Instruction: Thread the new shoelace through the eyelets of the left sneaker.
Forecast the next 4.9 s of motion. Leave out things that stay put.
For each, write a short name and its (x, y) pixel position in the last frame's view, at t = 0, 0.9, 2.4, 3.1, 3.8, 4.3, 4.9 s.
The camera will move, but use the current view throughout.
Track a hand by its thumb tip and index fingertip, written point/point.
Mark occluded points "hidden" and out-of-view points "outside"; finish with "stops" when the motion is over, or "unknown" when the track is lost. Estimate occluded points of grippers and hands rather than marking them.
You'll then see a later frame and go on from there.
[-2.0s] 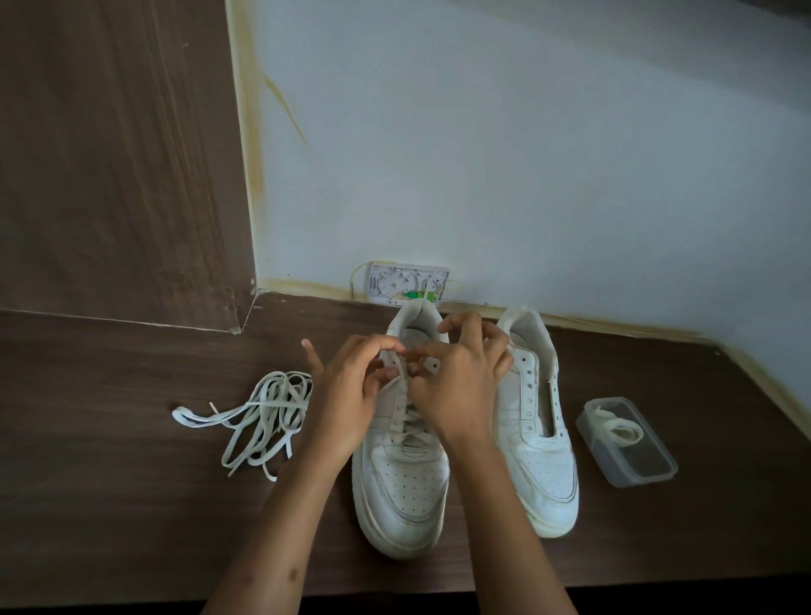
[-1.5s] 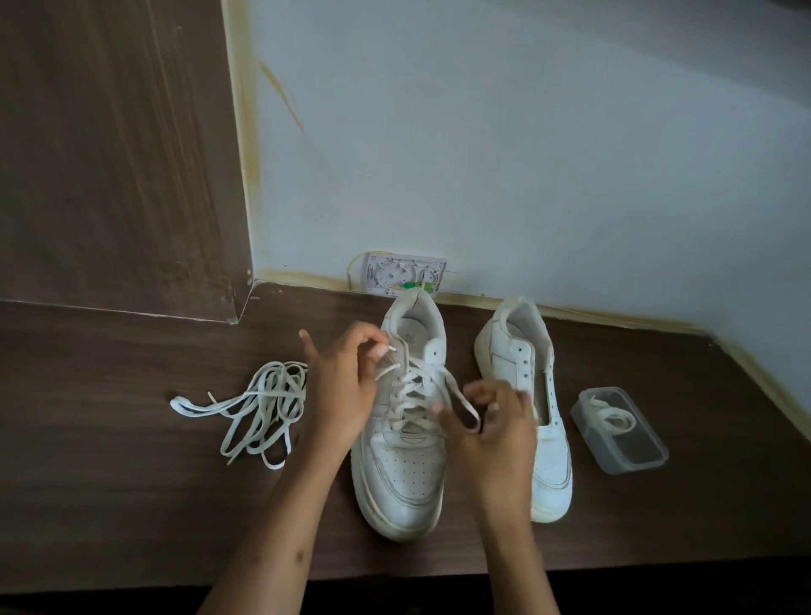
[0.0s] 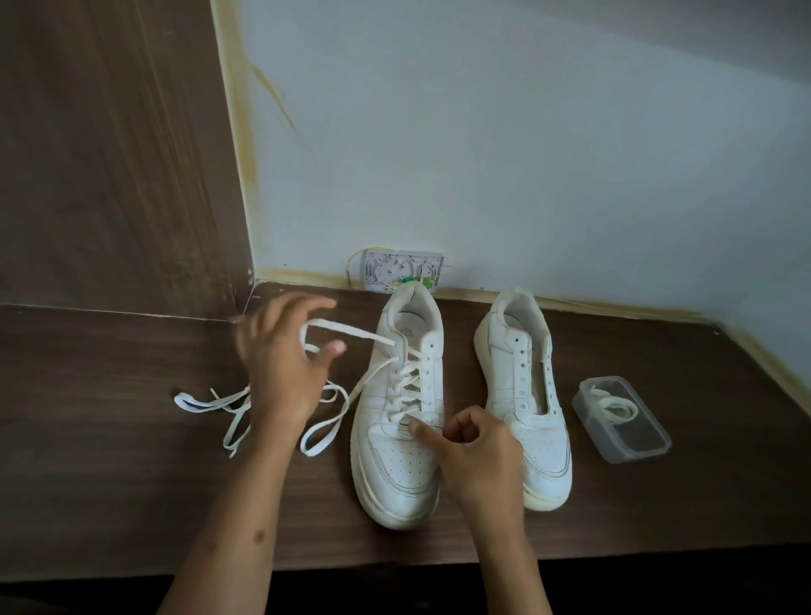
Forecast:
white shoelace: (374, 368) (389, 392) (405, 371) (404, 380) (409, 389) (414, 397) (411, 397)
left hand: (347, 345)/(336, 309) (411, 372)/(417, 365) (352, 317)/(348, 297) (391, 326)/(397, 326) (409, 348)/(410, 349) (413, 355)/(421, 356) (416, 349)/(423, 348)
right hand: (409, 417)/(448, 443) (417, 406)/(429, 392) (475, 396)/(458, 386) (435, 352)/(432, 349) (423, 342)/(419, 356) (441, 358)/(436, 350) (443, 355)/(440, 347)

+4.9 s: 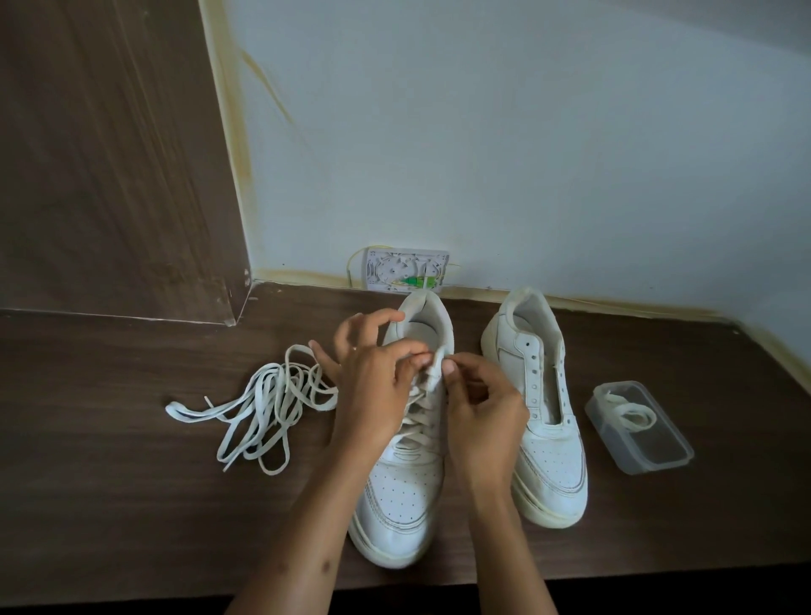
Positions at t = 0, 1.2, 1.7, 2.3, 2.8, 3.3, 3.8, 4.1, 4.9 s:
white shoelace: (416, 406) (428, 382) (428, 381) (412, 392) (426, 386) (414, 355) (413, 338) (412, 341) (436, 345)
left hand: (420, 354)/(428, 354) (375, 323)/(407, 331) (382, 329)/(405, 329) (392, 348)/(395, 362) (384, 300)/(388, 334) (435, 184)/(420, 234) (412, 252)/(437, 249) (408, 278)/(441, 274) (462, 290)/(453, 277)
right hand: (450, 362)/(446, 353) (564, 369)/(581, 358) (556, 368)/(551, 365) (455, 373)/(451, 379) (512, 310)/(484, 331) (423, 274)/(412, 249) (440, 250)/(437, 254) (461, 245)/(461, 250) (475, 246)/(471, 248)

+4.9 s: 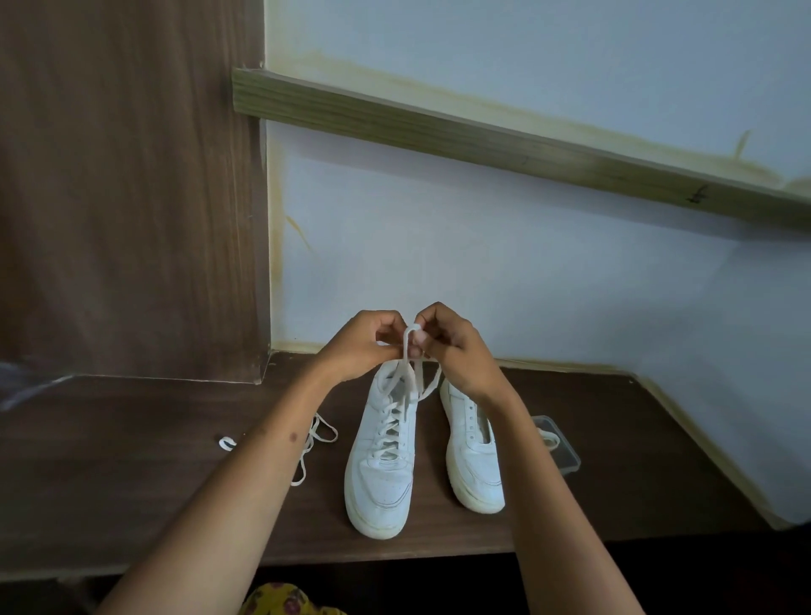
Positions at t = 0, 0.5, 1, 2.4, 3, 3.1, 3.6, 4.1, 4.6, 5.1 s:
white shoelace: (402, 383) (409, 373) (395, 407) (400, 416) stops
left hand: (415, 354)/(410, 348) (409, 341)/(422, 328) (297, 375)/(300, 377) (378, 364)/(393, 375) (412, 386)/(412, 370) (406, 381)/(404, 365) (414, 388)/(411, 378) (394, 385)/(410, 366) (394, 374)/(393, 355) (367, 399)/(368, 387)
right hand: (419, 333)/(416, 335) (440, 332)/(435, 315) (517, 384)/(516, 372) (436, 375)/(424, 380) (416, 390)/(418, 381) (413, 391)/(410, 378) (419, 383)/(419, 376) (411, 386)/(412, 377) (418, 387)/(418, 384) (448, 410)/(442, 392)

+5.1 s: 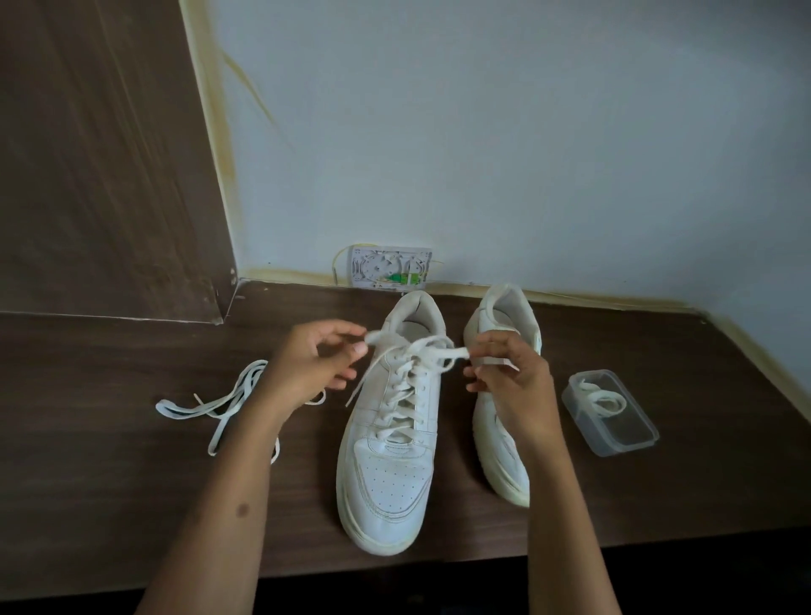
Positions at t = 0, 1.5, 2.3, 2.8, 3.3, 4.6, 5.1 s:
white sneaker: (390, 431) (390, 431) (392, 429) (402, 418) (390, 385) (355, 393) (355, 393)
white sneaker: (506, 396) (506, 396) (506, 396) (513, 396) (499, 402) (464, 425) (464, 425)
white shoelace: (405, 374) (404, 378) (404, 384) (402, 384) (391, 353) (369, 362) (369, 362)
tangled bunch of white laces: (234, 401) (234, 401) (234, 401) (234, 401) (234, 401) outside outside
left hand: (364, 350)/(365, 333) (415, 336)/(424, 333) (387, 332)/(401, 319) (436, 450)/(362, 371) (420, 409)/(361, 345) outside (36, 571)/(66, 553)
right hand: (480, 367)/(473, 341) (440, 336)/(434, 311) (428, 328)/(400, 337) (483, 428)/(543, 398) (460, 453)/(525, 409) outside (43, 601)/(30, 571)

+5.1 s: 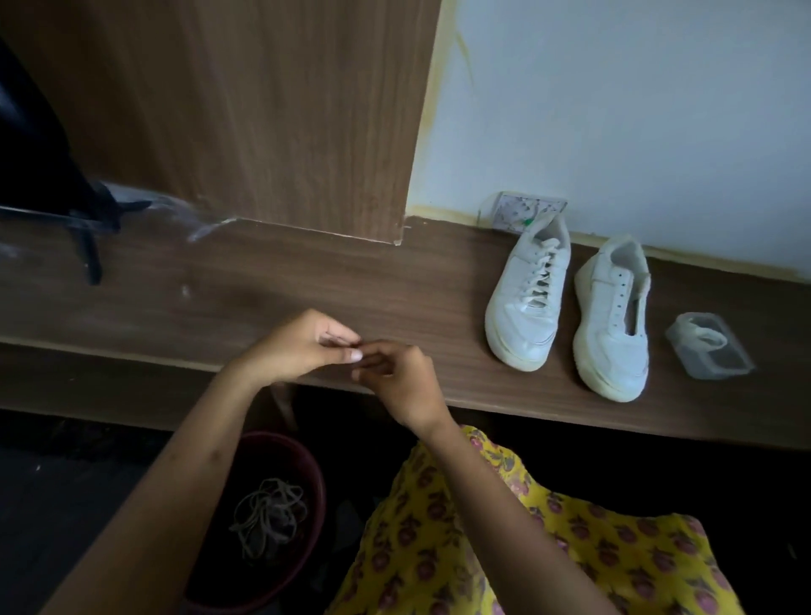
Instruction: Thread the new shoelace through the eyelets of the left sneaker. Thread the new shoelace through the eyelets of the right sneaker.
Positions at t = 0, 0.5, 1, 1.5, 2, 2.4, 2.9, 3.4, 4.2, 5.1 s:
white sneaker: (530, 294) (537, 288) (522, 282) (475, 287) stops
white shoelace: (541, 274) (547, 271) (537, 261) (495, 262) stops
white shoelace: (699, 336) (699, 336) (699, 336) (701, 331) (732, 303) (667, 333) (683, 336) (661, 356) (621, 383) (625, 380)
left hand: (359, 360)/(369, 356) (560, 338)/(543, 291) (538, 331)/(532, 281) (543, 325)/(550, 288) (570, 323)/(587, 306) (668, 342)/(657, 309) (665, 350)/(677, 330) (626, 312)/(645, 288) (608, 326)/(608, 328) (606, 329)/(603, 332)
right hand: (360, 377)/(353, 361) (588, 339)/(616, 315) (574, 337)/(621, 307) (731, 342)/(713, 320) (744, 312)/(737, 301) (653, 335)/(645, 324) (688, 332)/(699, 316) (675, 348)/(704, 307) (628, 342)/(625, 334) (620, 337)/(643, 313)

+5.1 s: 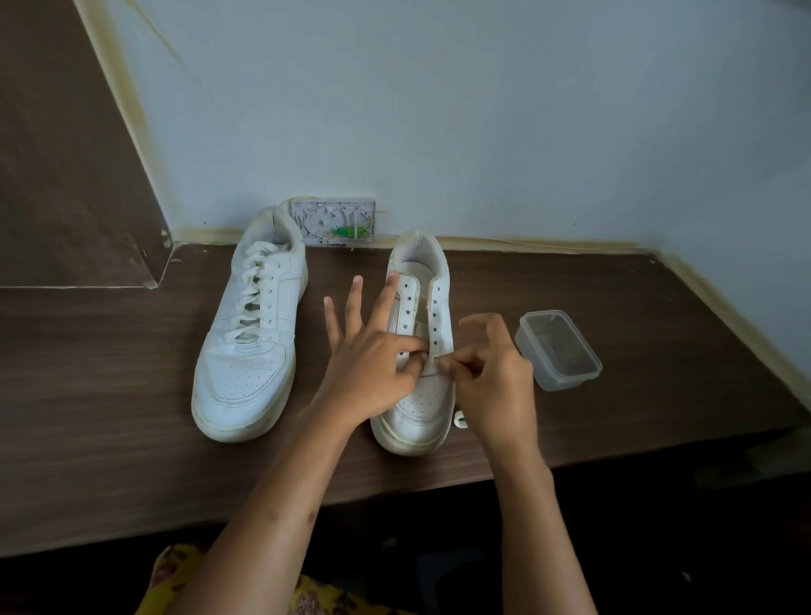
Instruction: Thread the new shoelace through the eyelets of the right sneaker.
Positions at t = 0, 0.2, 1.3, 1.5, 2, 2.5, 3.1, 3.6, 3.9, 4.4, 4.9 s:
white shoelace: (459, 416) (433, 364) (421, 345) (418, 338) (407, 323) (413, 357) (497, 382) (471, 372) (481, 374) (480, 373) (438, 354)
left hand: (425, 354)/(425, 357) (425, 354)/(424, 356) (424, 355)/(417, 365) (406, 335)/(408, 341) (392, 313)/(397, 306) (402, 378)/(405, 341) (409, 384)/(405, 325) (414, 361)/(402, 360) (411, 349)/(409, 347) (410, 340)/(395, 320) (261, 266)/(252, 268)
right hand: (438, 362)/(455, 327) (428, 361)/(448, 326) (450, 350)/(419, 327) (451, 352)/(430, 341) (406, 329)/(405, 321) (425, 359)/(418, 352) (398, 348)/(402, 345) (419, 381)/(450, 355) (415, 393)/(469, 393) (411, 391)/(462, 395) (409, 391)/(462, 397)

